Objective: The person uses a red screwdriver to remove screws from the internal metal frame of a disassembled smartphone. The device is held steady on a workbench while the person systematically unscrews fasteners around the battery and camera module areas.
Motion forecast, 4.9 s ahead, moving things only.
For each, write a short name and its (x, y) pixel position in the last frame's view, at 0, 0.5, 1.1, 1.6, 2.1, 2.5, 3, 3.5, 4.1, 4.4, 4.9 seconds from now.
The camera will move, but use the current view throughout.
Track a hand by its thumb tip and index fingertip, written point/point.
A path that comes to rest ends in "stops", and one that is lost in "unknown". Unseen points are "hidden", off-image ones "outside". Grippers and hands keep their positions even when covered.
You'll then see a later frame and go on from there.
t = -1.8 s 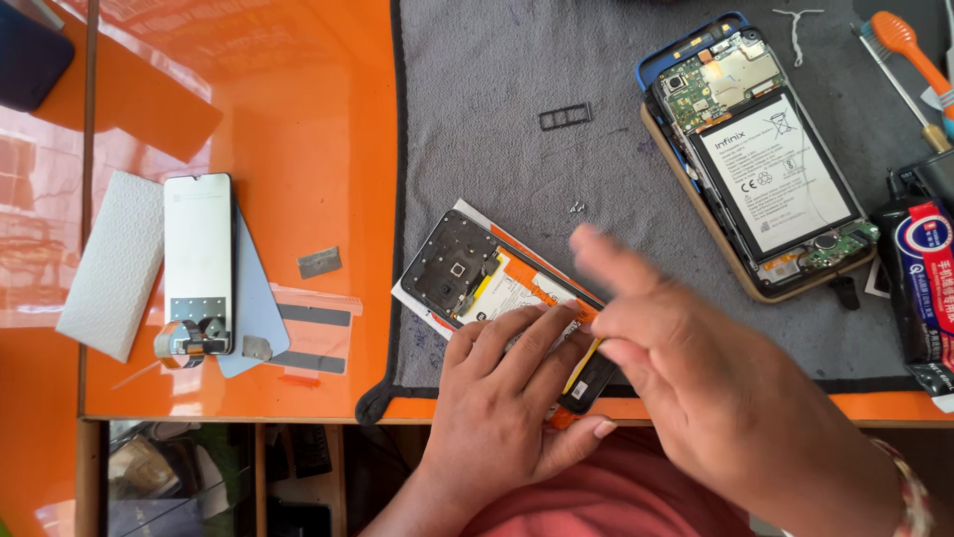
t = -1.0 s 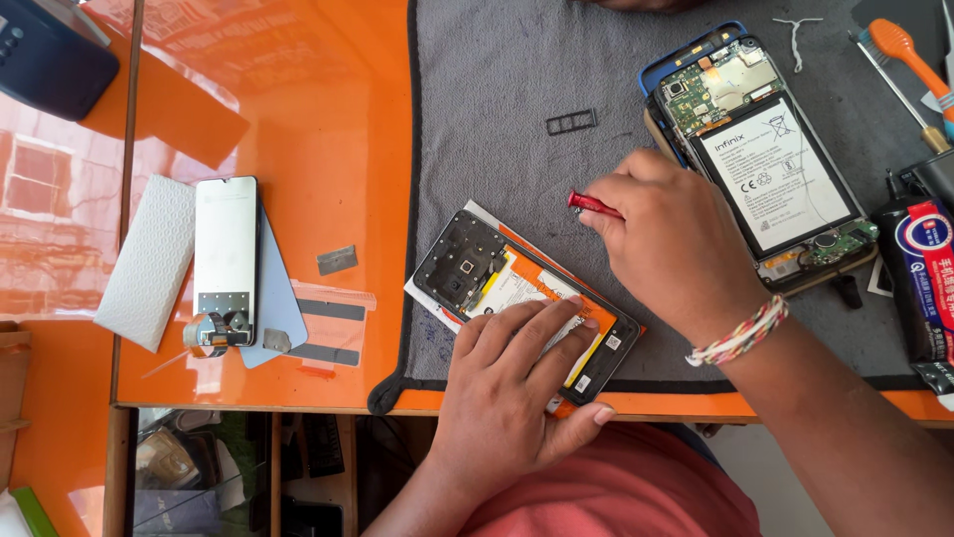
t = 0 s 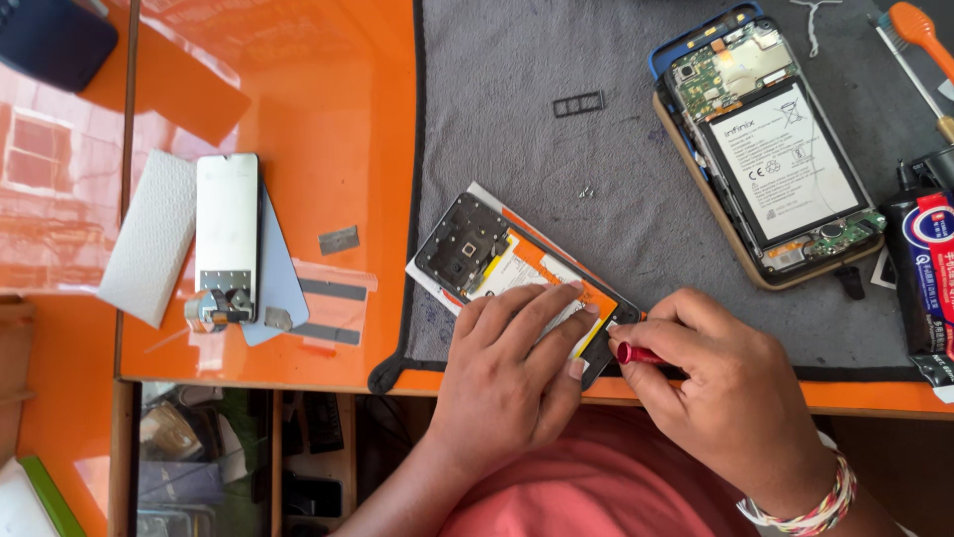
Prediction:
red precision screwdriver: (637, 354) (711, 349) (624, 382) (674, 381) (731, 351) (722, 352) (721, 345) (727, 337) (724, 351) stops
left hand: (574, 366)/(590, 312) (572, 369)/(588, 316) (570, 369)/(585, 316) (573, 384)/(601, 337) (577, 383)/(603, 344) (575, 382)/(596, 343) (575, 380)/(596, 341) (581, 382)/(604, 342) stops
right hand: (628, 352)/(625, 334) (683, 338)/(683, 321) (620, 382)/(620, 344) (657, 363)/(664, 330) (695, 349)/(794, 304) (689, 347)/(786, 315) (690, 341)/(783, 301) (698, 336)/(792, 292) (695, 345)/(785, 313) stops

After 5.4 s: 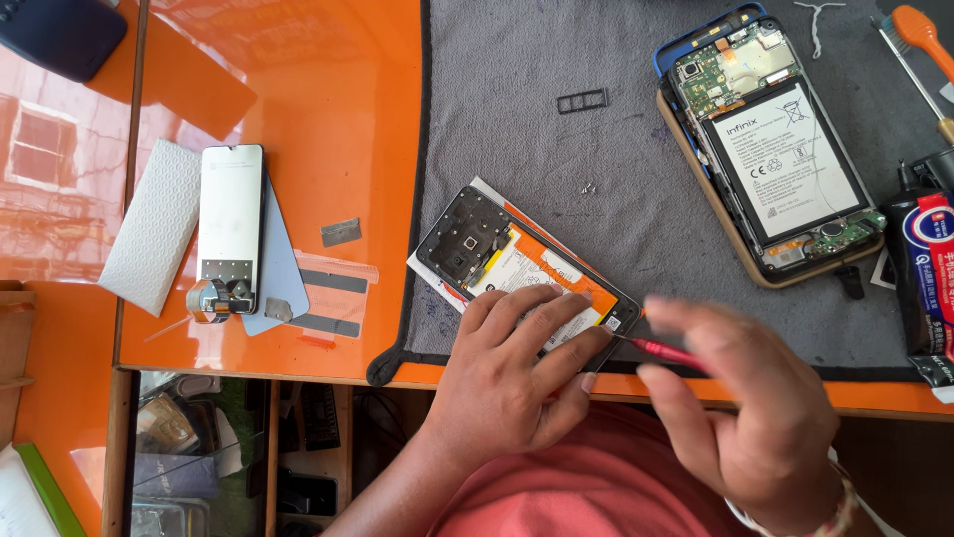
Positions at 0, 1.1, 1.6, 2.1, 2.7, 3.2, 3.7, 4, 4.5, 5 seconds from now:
red precision screwdriver: (668, 354) (653, 338) hidden hidden (620, 335) (626, 337) (654, 314) (640, 170) (617, 196) (653, 326)
left hand: (588, 377)/(601, 336) (575, 367)/(589, 315) stops
right hand: (655, 360)/(694, 318) (615, 360)/(633, 311) (629, 367)/(617, 327) (608, 350)/(623, 310) (630, 350)/(635, 316) (633, 351)/(629, 317) (610, 326)/(644, 276) (611, 182)/(637, 170) (605, 200)/(624, 202) (642, 326)/(644, 313)

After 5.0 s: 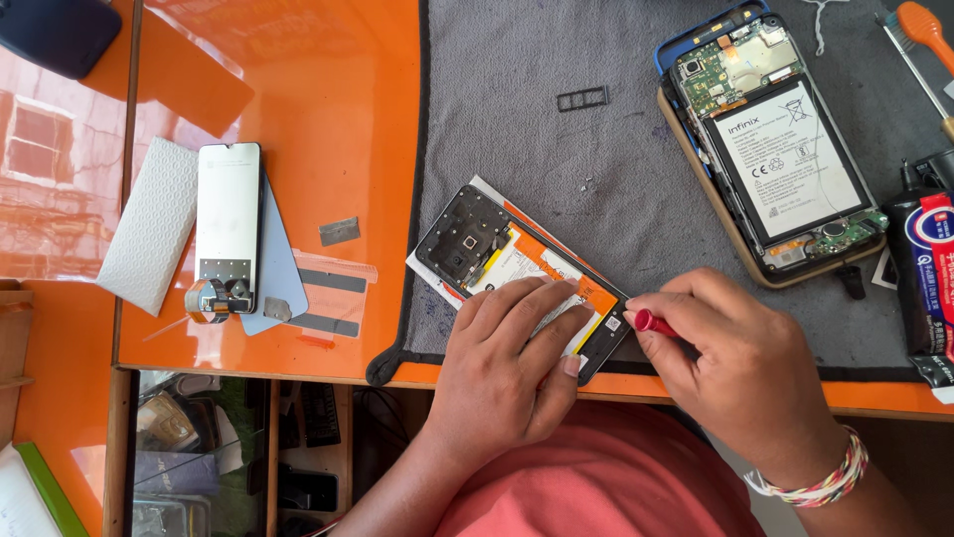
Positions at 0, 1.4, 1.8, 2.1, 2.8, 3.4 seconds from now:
red precision screwdriver: (650, 322) (777, 310) (753, 303) (751, 304) (686, 293) (691, 280)
left hand: (571, 360)/(582, 307) (606, 371)/(625, 310) (611, 377)/(623, 311) (616, 383)/(622, 312) (611, 387)/(592, 294) (596, 367)/(578, 292)
right hand: (639, 323)/(642, 309) (723, 308)/(862, 249) (702, 306)/(825, 244) (699, 304)/(815, 248) (658, 305)/(673, 267) (648, 299)/(675, 264)

